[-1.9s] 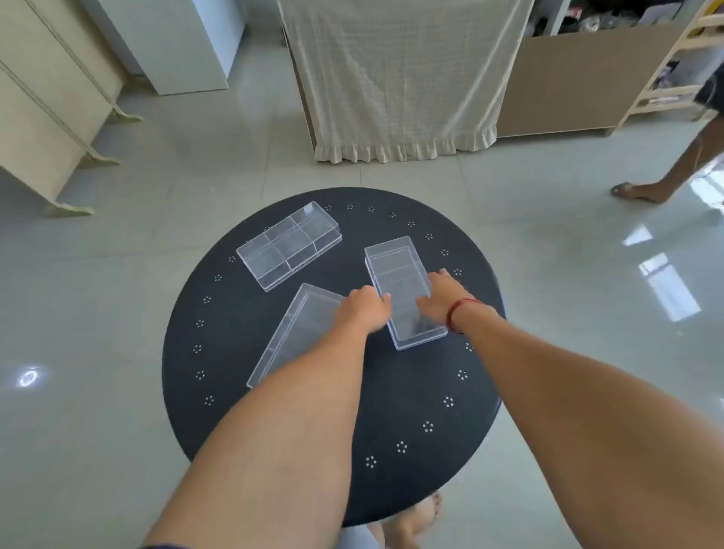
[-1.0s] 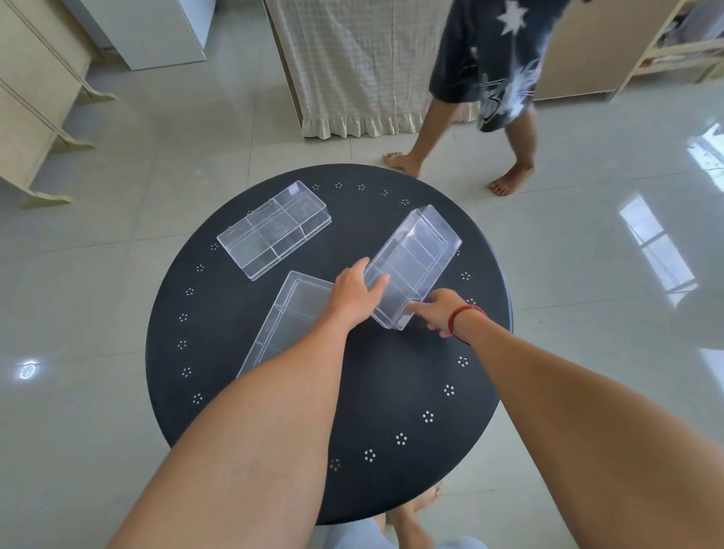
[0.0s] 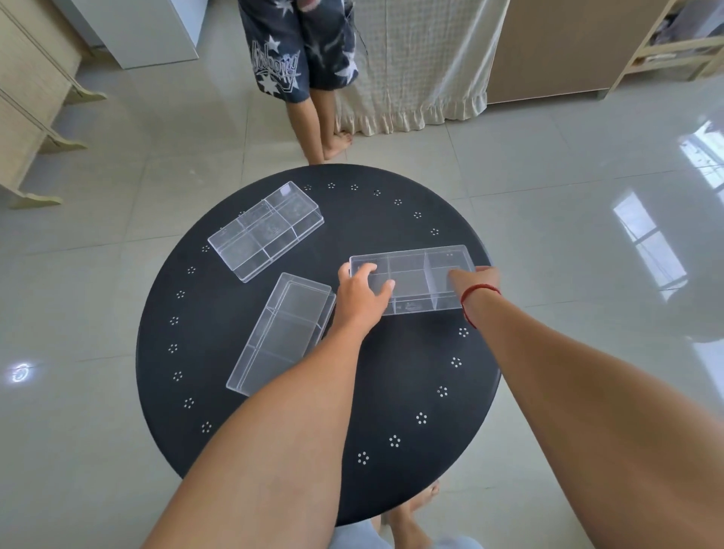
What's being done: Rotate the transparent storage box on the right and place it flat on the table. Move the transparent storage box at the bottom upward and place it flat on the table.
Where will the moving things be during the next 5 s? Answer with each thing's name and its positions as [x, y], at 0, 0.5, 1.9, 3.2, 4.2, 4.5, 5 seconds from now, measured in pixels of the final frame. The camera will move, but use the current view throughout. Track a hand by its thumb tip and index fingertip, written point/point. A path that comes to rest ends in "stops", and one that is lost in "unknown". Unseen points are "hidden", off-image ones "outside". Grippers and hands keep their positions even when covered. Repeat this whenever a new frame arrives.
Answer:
clear plastic three-compartment storage box: [413, 280] [417, 288] [438, 304] stops
clear plastic three-compartment storage box: [282, 336] [282, 336] [258, 328] [259, 324] [291, 354] [294, 365] [293, 364]
left hand: [391, 279]/[378, 268] [403, 295]/[388, 264] [257, 325]/[241, 293] [217, 305]/[198, 318] [277, 366]/[262, 331] [271, 350]/[256, 326] [252, 252]/[240, 237]
right hand: [456, 275]/[471, 270] [446, 295]/[438, 268] [287, 305]/[312, 288] [299, 282]/[305, 301] [322, 358]/[312, 321] [307, 344]/[309, 310] [290, 252]/[306, 226]

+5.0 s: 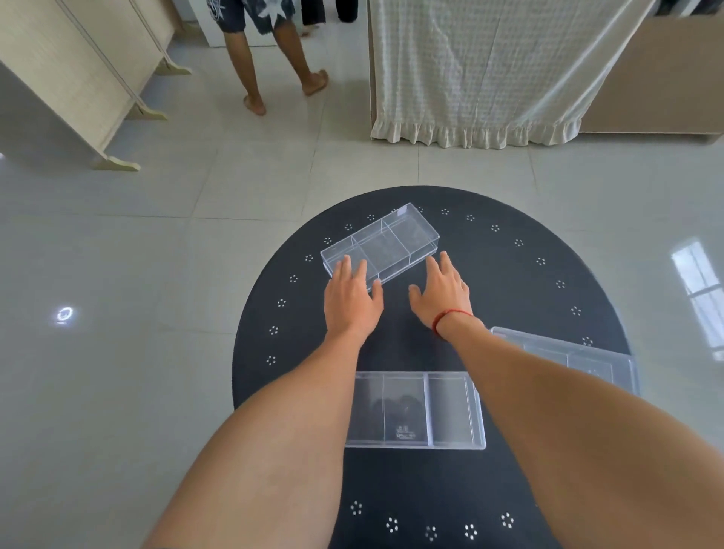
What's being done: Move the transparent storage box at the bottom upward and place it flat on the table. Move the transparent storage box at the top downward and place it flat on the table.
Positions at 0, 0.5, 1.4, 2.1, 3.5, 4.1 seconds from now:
clear plastic three-compartment storage box: [380, 246] [395, 262] [413, 286] [422, 292] [352, 238] [333, 235]
left hand: [375, 277]/[359, 257] [387, 271]/[386, 247] [363, 253]/[355, 260] [397, 291]/[387, 285] [339, 234]/[327, 214] [319, 230]/[310, 212]
right hand: [414, 285]/[431, 257] [424, 251]/[450, 231] [462, 242]/[476, 267] [475, 286]/[476, 281] [364, 237]/[371, 211] [345, 232]/[354, 207]

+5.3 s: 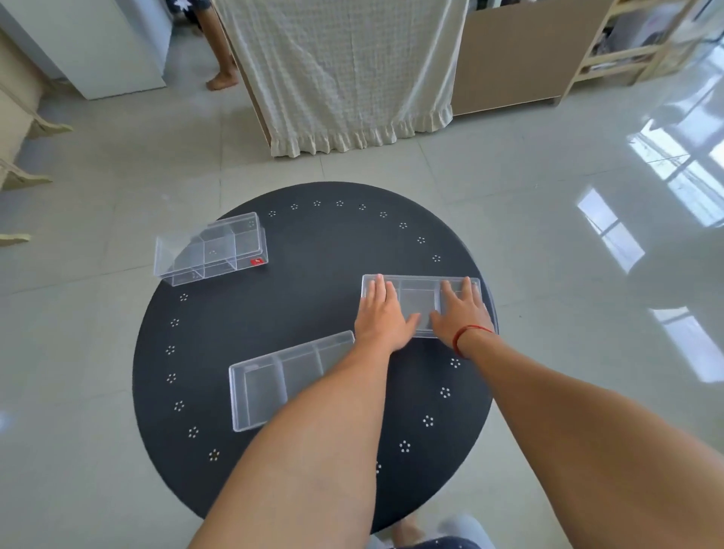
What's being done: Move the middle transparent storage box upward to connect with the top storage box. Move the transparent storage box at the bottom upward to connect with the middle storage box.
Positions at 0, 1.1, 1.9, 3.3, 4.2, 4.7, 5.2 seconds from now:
clear plastic three-compartment storage box: [421, 306] [235, 308] [218, 296] [212, 293] stops
clear plastic three-compartment storage box: [299, 379] [299, 379] [299, 379] [299, 379] [290, 380] [232, 375] [215, 347]
left hand: [416, 310]/[382, 277] [219, 319]/[186, 292] [199, 303]/[179, 283] [191, 305]/[173, 286] [281, 394]/[242, 362] [217, 385]/[187, 360] [199, 356]/[174, 334]
right hand: [435, 308]/[446, 277] [237, 310]/[248, 273] [221, 305]/[232, 268] [223, 299]/[236, 269] [313, 390]/[315, 340] [249, 381]/[250, 336] [230, 353]/[234, 313]

